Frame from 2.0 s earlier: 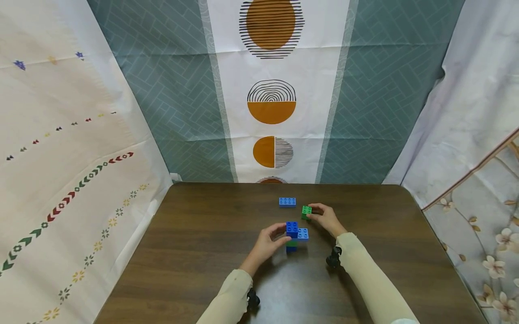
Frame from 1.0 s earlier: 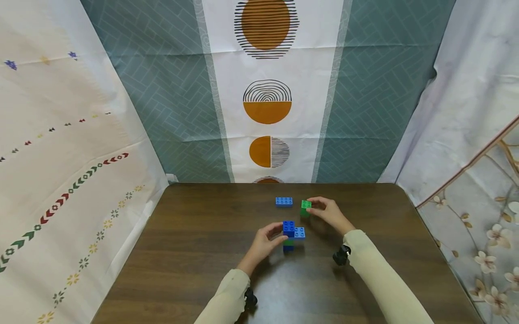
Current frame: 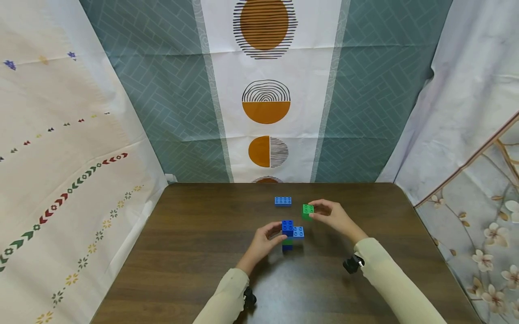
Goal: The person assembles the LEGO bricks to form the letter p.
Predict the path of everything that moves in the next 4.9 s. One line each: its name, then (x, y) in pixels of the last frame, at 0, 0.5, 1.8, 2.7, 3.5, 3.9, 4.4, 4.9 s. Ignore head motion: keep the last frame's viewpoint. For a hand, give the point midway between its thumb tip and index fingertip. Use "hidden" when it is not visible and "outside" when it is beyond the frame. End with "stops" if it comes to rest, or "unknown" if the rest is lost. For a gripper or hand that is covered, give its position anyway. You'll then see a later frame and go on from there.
small green square brick: (308, 211) (309, 218) (306, 226) stops
right hand: (308, 211) (308, 219) (304, 227) (303, 227) (302, 215) (300, 199) (294, 195) (290, 197)

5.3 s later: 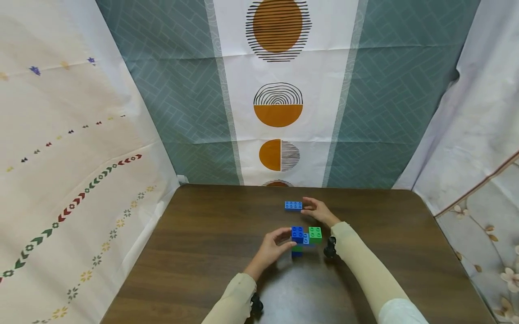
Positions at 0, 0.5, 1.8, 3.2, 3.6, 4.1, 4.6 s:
long light blue brick: (294, 206) (293, 207) (293, 209) (298, 203) (299, 204) (304, 208) (304, 216)
right hand: (300, 205) (298, 208) (298, 210) (303, 204) (305, 206) (312, 209) (313, 217)

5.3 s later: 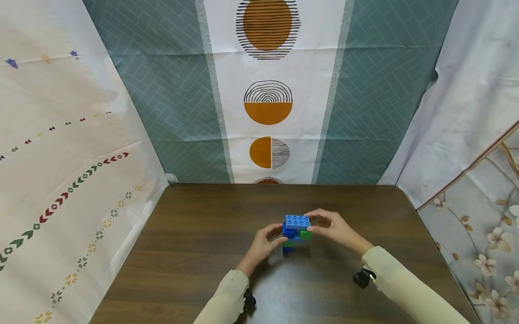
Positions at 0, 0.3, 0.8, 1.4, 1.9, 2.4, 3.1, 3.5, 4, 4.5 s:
right hand: (305, 223) (303, 225) (301, 226) (293, 225) (293, 224) (294, 224) (293, 224) (292, 225) (294, 225) (306, 229)

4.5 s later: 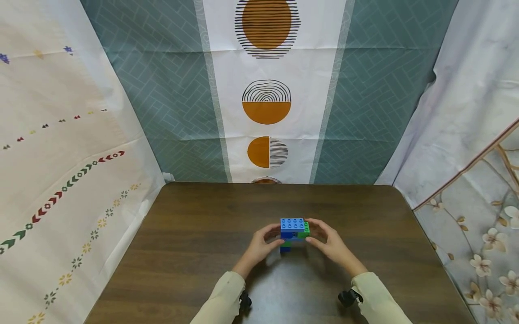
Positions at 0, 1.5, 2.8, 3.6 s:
small green square brick: (305, 232) (295, 219) (293, 220) (291, 220)
long light blue brick: (292, 225) (284, 209) (282, 211) (281, 213)
left hand: (281, 234) (272, 223) (271, 225) (271, 227)
right hand: (304, 230) (299, 216) (294, 219) (292, 221)

